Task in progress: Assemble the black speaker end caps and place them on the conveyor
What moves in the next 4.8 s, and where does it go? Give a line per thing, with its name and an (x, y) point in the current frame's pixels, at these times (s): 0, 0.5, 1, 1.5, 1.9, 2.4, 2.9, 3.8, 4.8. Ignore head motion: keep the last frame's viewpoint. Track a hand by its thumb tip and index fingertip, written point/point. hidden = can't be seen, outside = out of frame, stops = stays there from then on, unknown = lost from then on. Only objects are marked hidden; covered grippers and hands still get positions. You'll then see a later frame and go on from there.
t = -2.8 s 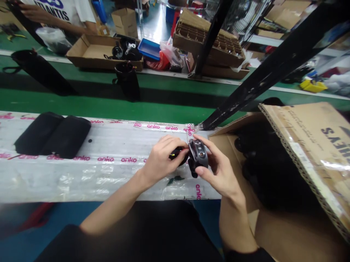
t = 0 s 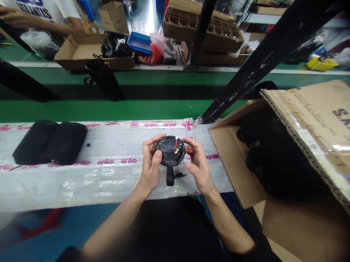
black cylindrical speaker body: (170, 156) (176, 155) (170, 159) (167, 166) (169, 165) (168, 164) (159, 164) (153, 174) (153, 163)
black end cap with strap: (170, 151) (178, 150) (172, 155) (168, 162) (169, 161) (168, 161) (158, 160) (155, 169) (155, 160)
left hand: (159, 150)/(161, 139) (157, 151)/(160, 144) (157, 149)/(161, 142) (160, 144)/(173, 137) (158, 140)/(171, 137) (161, 139)/(174, 136) (162, 140)/(176, 138) (162, 141)/(177, 138) (111, 141)/(104, 122)
right hand: (179, 161)/(183, 140) (181, 157)/(180, 147) (181, 154)/(182, 144) (181, 155)/(182, 145) (180, 156)/(181, 145) (174, 166)/(181, 142) (182, 154)/(181, 140) (182, 153)/(181, 142) (184, 167)/(184, 144)

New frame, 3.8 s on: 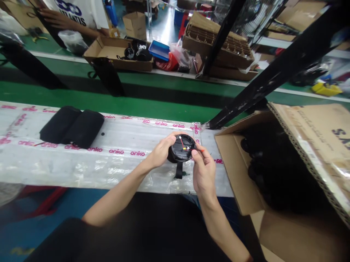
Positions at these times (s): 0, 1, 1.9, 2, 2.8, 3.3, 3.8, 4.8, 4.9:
black cylindrical speaker body: (179, 151) (173, 149) (177, 88) (174, 87) (179, 86) stops
black end cap with strap: (183, 146) (178, 145) (179, 76) (177, 74) (182, 73) stops
black cylindrical speaker body: (85, 129) (85, 129) (139, 147) (154, 149) (177, 149) (181, 150) (182, 150) (182, 154) (184, 156)
left hand: (176, 135)/(188, 136) (130, 130)/(125, 114) (146, 155)/(132, 127) (159, 162)/(152, 131) (180, 160)/(171, 132) (184, 156)/(176, 135) (185, 154)/(179, 136) (180, 144)/(171, 150) (182, 145)/(174, 151)
right hand: (192, 149)/(191, 140) (191, 164)/(192, 143) (174, 90)/(176, 88) (174, 97)/(176, 91) (169, 159)/(185, 141) (185, 156)/(189, 140) (190, 155)/(191, 139) (193, 159)/(189, 142) (196, 160)/(191, 143)

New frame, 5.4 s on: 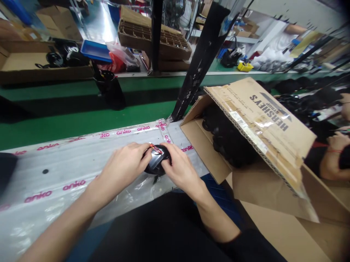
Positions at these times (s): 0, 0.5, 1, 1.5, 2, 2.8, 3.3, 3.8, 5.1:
black cylindrical speaker body: (156, 159) (149, 157) (142, 155) (145, 156) (146, 156) (148, 157) (144, 157) (144, 157) (144, 160)
black end cap with strap: hidden (222, 146) (174, 153) (164, 154) (171, 139) (163, 145) (160, 144) (161, 144) (145, 155)
left hand: (150, 150)/(148, 155) (157, 168)/(140, 143) (143, 153)/(142, 148) (152, 147)/(151, 146) (152, 146)/(153, 145) (153, 145)/(155, 147) (149, 151)/(153, 149) (150, 151)/(153, 148) (127, 150)/(142, 140)
right hand: (166, 159)/(156, 144) (218, 150)/(222, 148) (184, 158)/(175, 154) (160, 162)/(160, 144) (178, 137)/(163, 127) (163, 161)/(159, 129) (163, 158)/(157, 126) (161, 162)/(158, 128) (153, 158)/(158, 136)

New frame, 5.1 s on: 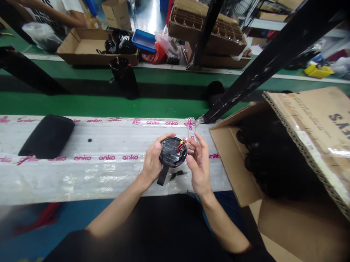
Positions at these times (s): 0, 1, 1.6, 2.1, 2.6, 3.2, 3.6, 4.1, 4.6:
black cylindrical speaker body: (172, 156) (169, 157) (171, 159) (171, 159) (172, 160) (172, 160) (172, 161) (169, 159) (151, 100)
black end cap with strap: (173, 151) (170, 153) (172, 154) (172, 154) (172, 156) (173, 156) (174, 157) (172, 157) (152, 89)
black cylindrical speaker body: (215, 93) (215, 93) (215, 93) (215, 93) (215, 93) (215, 93) (215, 93) (215, 93) (199, 113)
left hand: (158, 142)/(172, 135) (155, 149)/(161, 149) (162, 149)/(166, 143) (161, 141)/(176, 141) (162, 143)/(176, 142) (163, 143)/(177, 142) (163, 145)/(177, 144) (160, 165)/(169, 138) (161, 114)/(149, 94)
right hand: (182, 157)/(190, 135) (183, 155)/(183, 150) (184, 154)/(183, 150) (176, 170)/(184, 147) (173, 172)/(182, 145) (181, 170)/(179, 146) (187, 164)/(182, 146) (195, 145)/(190, 131) unknown

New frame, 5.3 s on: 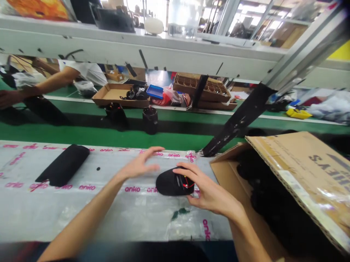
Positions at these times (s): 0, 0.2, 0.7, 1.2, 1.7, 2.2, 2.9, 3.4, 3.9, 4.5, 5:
black cylindrical speaker body: (175, 183) (175, 174) (176, 189) (175, 188) (177, 190) (176, 191) (176, 197) (177, 198) (177, 196) (178, 194) (176, 192)
black end cap with strap: hidden hidden hidden hidden hidden hidden hidden hidden hidden (248, 171) (212, 179)
left hand: (160, 162)/(160, 148) (178, 192)/(172, 162) (170, 199)/(168, 174) (170, 191)/(172, 168) (175, 183)/(181, 175) (175, 178)/(177, 178) (170, 176)/(164, 180) (173, 175)/(165, 178) (173, 173)/(169, 177) (171, 177)/(159, 187) (168, 182)/(172, 180)
right hand: (192, 191)/(175, 168) (183, 186)/(186, 158) (176, 200)/(183, 175) (176, 196)/(183, 175) (188, 176)/(185, 178) (182, 177)/(183, 178) (181, 180)/(184, 182) (182, 181)/(185, 182) (175, 175)/(179, 180) (245, 171)/(246, 170) (217, 184)/(215, 183)

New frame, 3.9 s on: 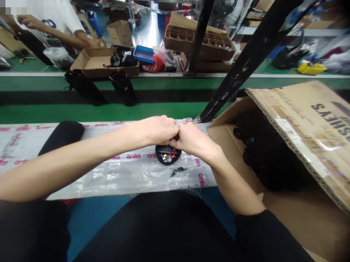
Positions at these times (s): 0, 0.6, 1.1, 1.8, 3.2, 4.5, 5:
black end cap with strap: hidden (243, 129) (207, 140) (189, 146) (194, 138) (188, 145) (177, 147)
left hand: (167, 137)/(163, 141) (165, 139)/(154, 150) (162, 144)/(166, 143) (179, 147)/(178, 147) (178, 146)/(180, 145) (178, 150)/(181, 147) (170, 149)/(172, 147)
right hand: (170, 139)/(174, 143) (239, 130)/(241, 129) (211, 144)/(210, 143) (187, 150)/(184, 138) (198, 148)/(190, 125) (192, 153)/(186, 130) (173, 167)/(174, 132)

